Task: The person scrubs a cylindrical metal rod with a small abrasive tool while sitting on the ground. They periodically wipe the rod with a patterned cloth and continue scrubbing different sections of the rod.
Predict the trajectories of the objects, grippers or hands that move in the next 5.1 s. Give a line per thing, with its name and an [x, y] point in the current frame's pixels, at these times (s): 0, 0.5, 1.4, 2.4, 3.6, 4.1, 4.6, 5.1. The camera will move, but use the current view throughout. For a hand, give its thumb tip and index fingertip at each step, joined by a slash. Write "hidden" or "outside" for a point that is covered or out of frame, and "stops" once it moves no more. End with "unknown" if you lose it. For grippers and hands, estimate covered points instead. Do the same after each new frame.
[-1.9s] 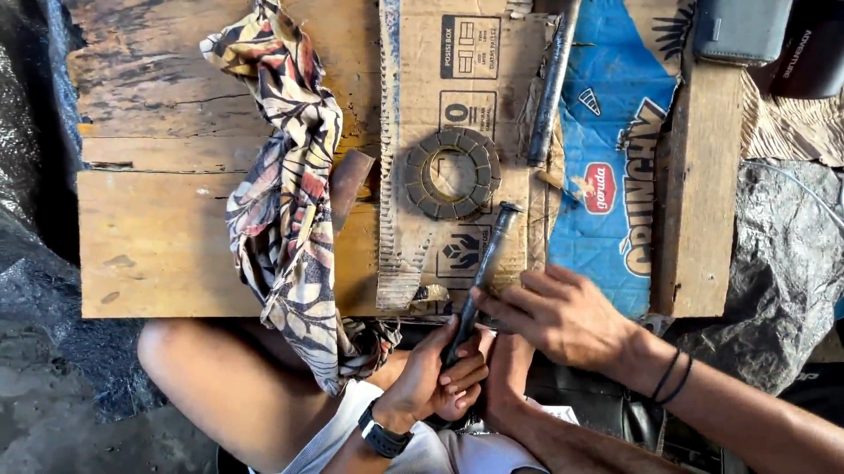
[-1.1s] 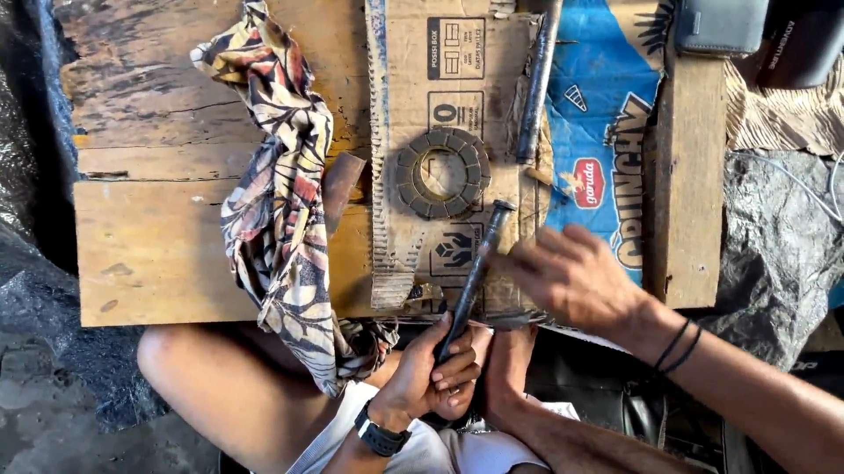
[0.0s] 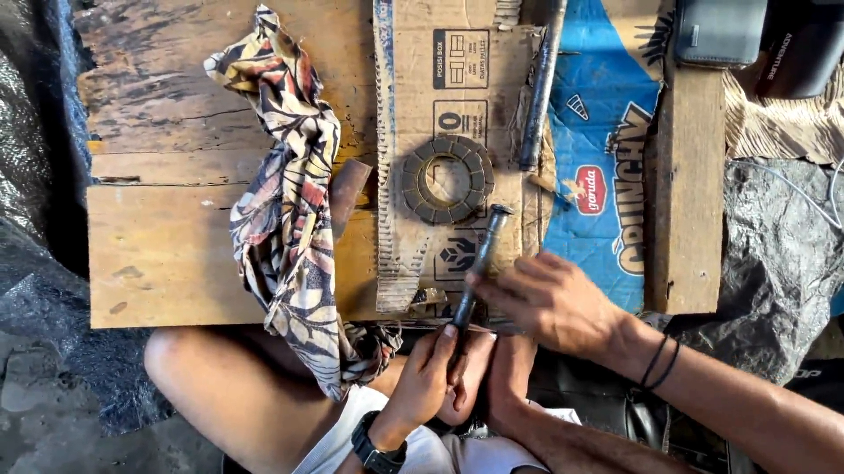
left hand: [455, 327]/[455, 365] [448, 324]/[463, 360] [443, 321]/[453, 354] [440, 319]/[450, 352] [442, 320]/[451, 362] [440, 322]/[454, 362] [478, 338]/[498, 366] [481, 318]/[506, 345]
right hand: [496, 289]/[474, 274] [499, 299]/[462, 292] [516, 255]/[486, 242] [517, 243]/[481, 235] [486, 269]/[464, 248] [511, 252]/[474, 243] [520, 256]/[508, 248] [515, 256]/[510, 251]

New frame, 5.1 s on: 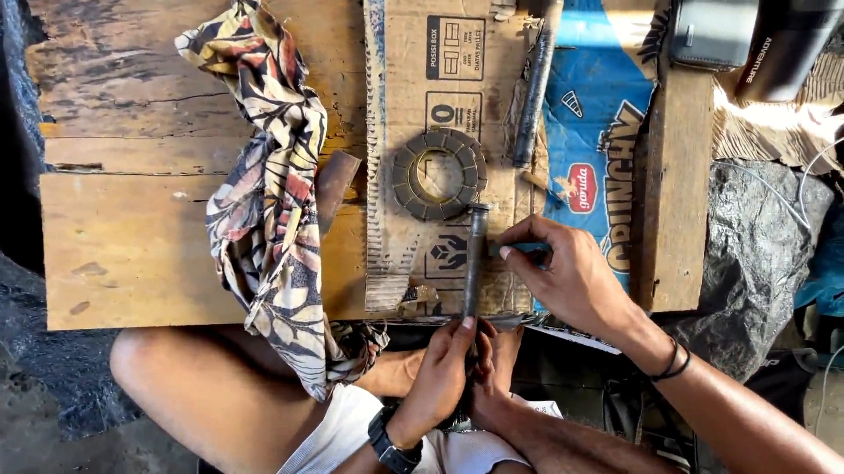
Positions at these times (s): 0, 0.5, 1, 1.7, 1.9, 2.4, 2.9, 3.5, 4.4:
left hand: [471, 316]/[496, 342] [484, 318]/[493, 348] stops
right hand: [507, 253]/[501, 248] [485, 242]/[497, 250] [487, 240]/[510, 254] [486, 238]/[510, 247] [484, 261]/[505, 263] [484, 242]/[508, 247] [477, 259]/[510, 262] [483, 265]/[512, 266] [490, 243]/[530, 251]

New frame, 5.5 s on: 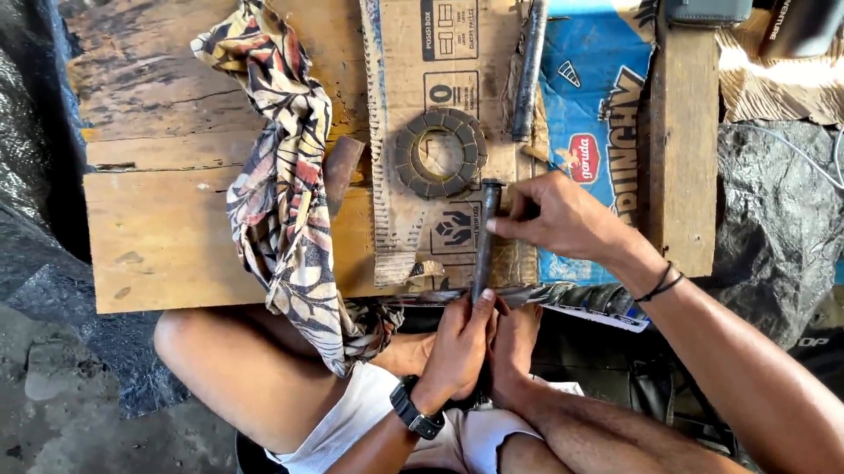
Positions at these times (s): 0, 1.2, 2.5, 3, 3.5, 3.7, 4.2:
left hand: [491, 289]/[503, 321] [488, 289]/[501, 324] [477, 288]/[507, 318] [474, 286]/[506, 317] [470, 286]/[505, 313] [469, 285]/[490, 325] [474, 294]/[482, 336]
right hand: [489, 228]/[531, 229] [494, 216]/[538, 217] [490, 214]/[535, 220] [488, 235]/[530, 235] [493, 214]/[516, 223] [484, 221]/[522, 229] [484, 212]/[524, 221]

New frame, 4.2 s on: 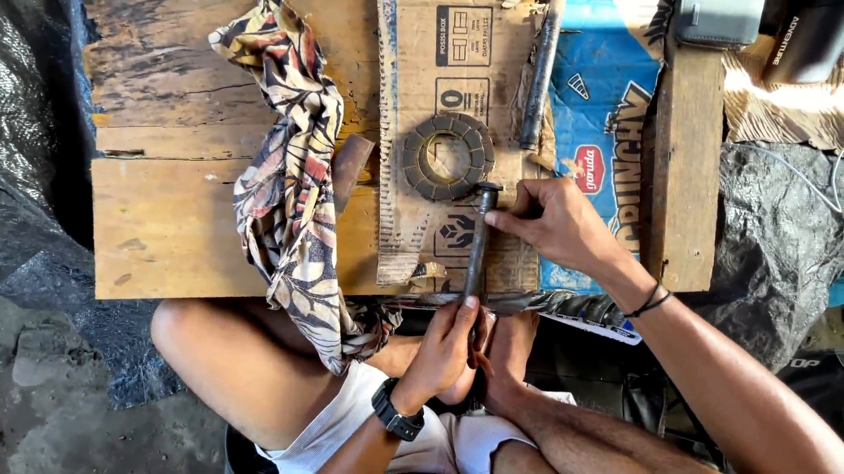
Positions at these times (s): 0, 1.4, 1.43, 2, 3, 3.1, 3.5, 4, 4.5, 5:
right hand: [489, 217]/[528, 227] [486, 219]/[529, 226] [484, 217]/[527, 225] [478, 215]/[527, 227] [494, 222]/[535, 222] [486, 219]/[534, 223] [484, 219]/[535, 221] [477, 215]/[531, 223] [489, 224]/[533, 219] [484, 233]/[526, 225]

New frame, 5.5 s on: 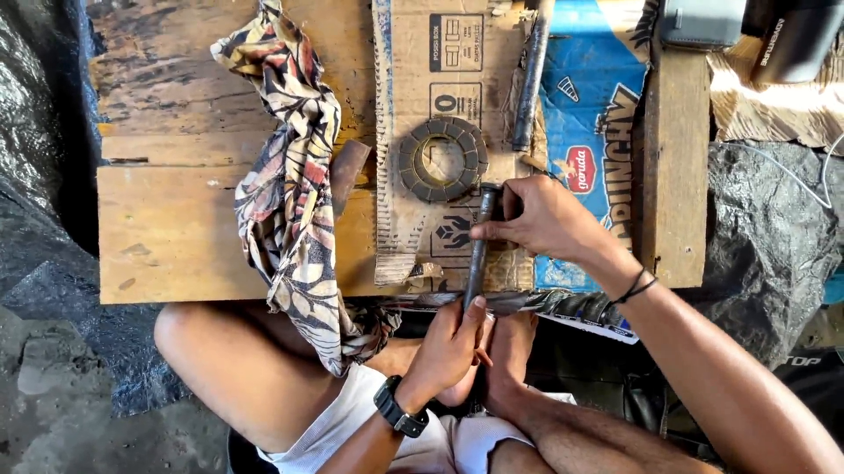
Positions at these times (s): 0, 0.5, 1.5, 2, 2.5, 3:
left hand: [485, 294]/[478, 340] [478, 297]/[480, 333] [465, 305]/[468, 326] [460, 299]/[473, 328] [445, 294]/[469, 326] [442, 279]/[476, 315]
right hand: [469, 235]/[515, 224] [528, 204]/[522, 202] [534, 248]/[484, 223] [530, 271]/[462, 247] [532, 235]/[487, 209] [547, 193]/[525, 163]

